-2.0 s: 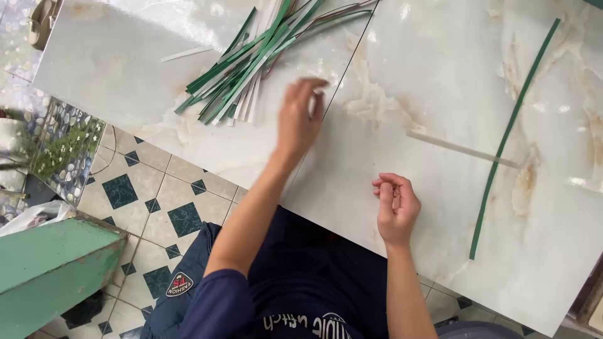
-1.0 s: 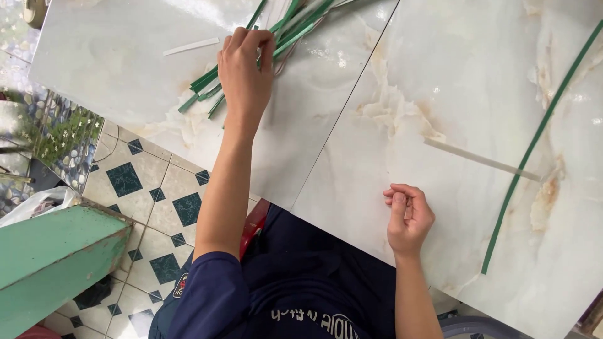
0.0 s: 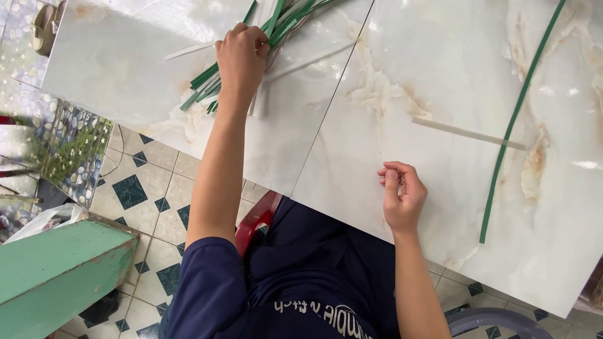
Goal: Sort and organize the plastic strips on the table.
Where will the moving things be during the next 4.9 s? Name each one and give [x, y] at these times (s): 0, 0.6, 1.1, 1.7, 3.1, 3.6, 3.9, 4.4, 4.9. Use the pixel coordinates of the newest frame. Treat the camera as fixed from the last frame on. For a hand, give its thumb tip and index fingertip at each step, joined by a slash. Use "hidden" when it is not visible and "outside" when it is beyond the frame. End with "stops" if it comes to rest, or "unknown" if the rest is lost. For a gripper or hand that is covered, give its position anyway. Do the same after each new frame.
light green plastic strip: [268, 36] [325, 99] [357, 177] [344, 177] [377, 134] [379, 133] [426, 119] [437, 126] [440, 124]
left hand: [259, 48]/[265, 45] [331, 99]/[327, 95] [355, 158]/[359, 164] [338, 163]/[347, 166] [362, 166]/[368, 152] stops
right hand: [392, 171]/[385, 169] [395, 174]/[387, 171] [355, 210]/[350, 219] [351, 217]/[354, 230] [378, 198]/[387, 177] [380, 197]/[382, 179] [385, 198]/[404, 173] [386, 197]/[413, 172] [390, 198]/[419, 175]

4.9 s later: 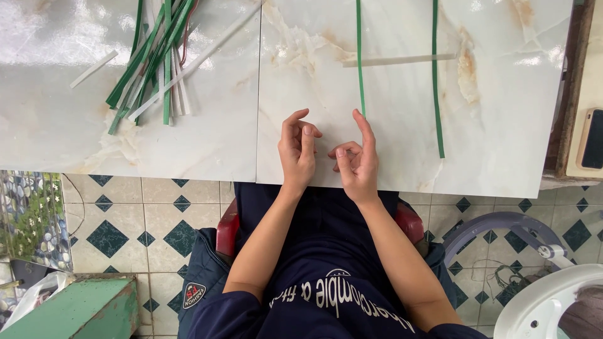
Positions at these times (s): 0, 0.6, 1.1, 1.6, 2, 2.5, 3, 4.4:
light green plastic strip: [360, 58] [358, 66] [358, 69] [356, 68] [357, 64] [356, 62] [356, 61] [347, 62]
right hand: [341, 148]/[359, 115] [341, 148]/[362, 117] [351, 147]/[361, 118] [350, 148]/[364, 136] [349, 148]/[363, 137] [351, 148]/[364, 130] [353, 148]/[366, 122] [353, 145]/[367, 116]

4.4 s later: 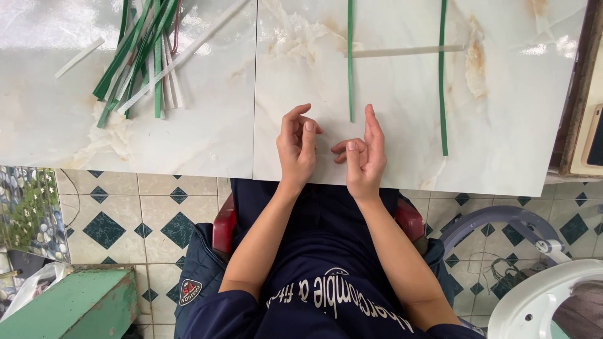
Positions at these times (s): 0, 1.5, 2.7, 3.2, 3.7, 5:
left hand: [307, 121]/[310, 108] [341, 123]/[335, 94] [344, 126]/[343, 98] [344, 126]/[344, 101] [236, 80]/[240, 66] [170, 22]/[188, 33]
right hand: [354, 142]/[369, 112] [352, 135]/[350, 117] [353, 136]/[364, 110] [357, 139]/[371, 109] [356, 152]/[359, 129] [350, 150]/[354, 127]

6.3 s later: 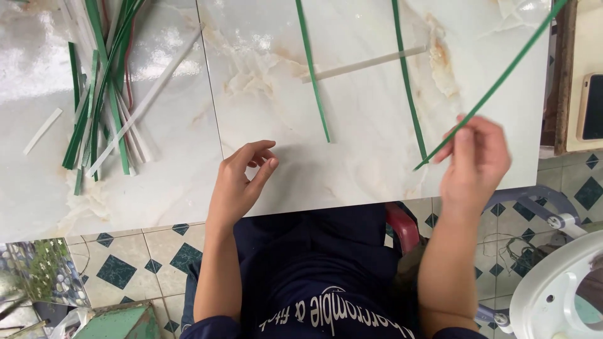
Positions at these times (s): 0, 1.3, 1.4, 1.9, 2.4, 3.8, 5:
curved green plastic strip: [499, 83] [459, 10] [462, 7] [460, 9] [441, 27] [429, 46] [428, 45]
left hand: [275, 160]/[274, 146] [281, 161]/[281, 145] [281, 161]/[281, 145] [280, 160]/[280, 146] [277, 161]/[279, 145] [277, 161]/[279, 146] [122, 124]/[128, 119]
right hand: [463, 128]/[462, 121] [464, 18]/[457, 17] [470, 11]/[467, 15] [464, 28]/[459, 23] [444, 70]/[443, 66] [433, 76]/[436, 64] [501, 74]/[491, 68]

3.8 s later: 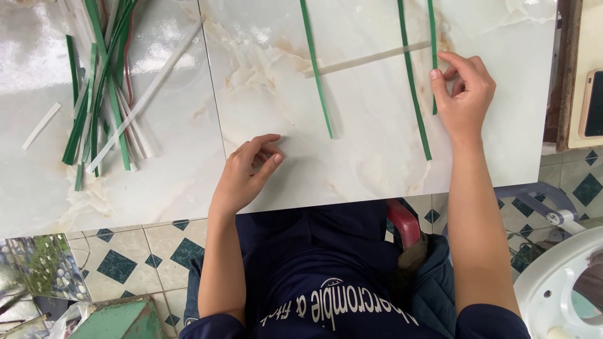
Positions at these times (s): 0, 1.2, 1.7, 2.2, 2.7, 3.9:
long white plastic strip: [147, 96] [150, 88] [192, 119] [220, 48] [221, 25] [234, 11]
left hand: [279, 156]/[281, 141] [122, 119]/[128, 114] [190, 129]/[192, 124] [217, 50]/[218, 58] [208, 32]/[214, 34] [199, 28]/[209, 25]
right hand: [436, 70]/[439, 57] [505, 68]/[495, 62] stops

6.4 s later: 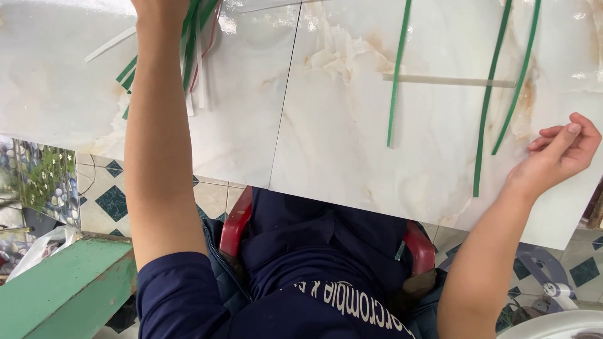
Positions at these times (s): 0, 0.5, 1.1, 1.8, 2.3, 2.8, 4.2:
translucent white plastic strip: hidden hidden [319, 83] [310, 157] [310, 140] [309, 127] [309, 131]

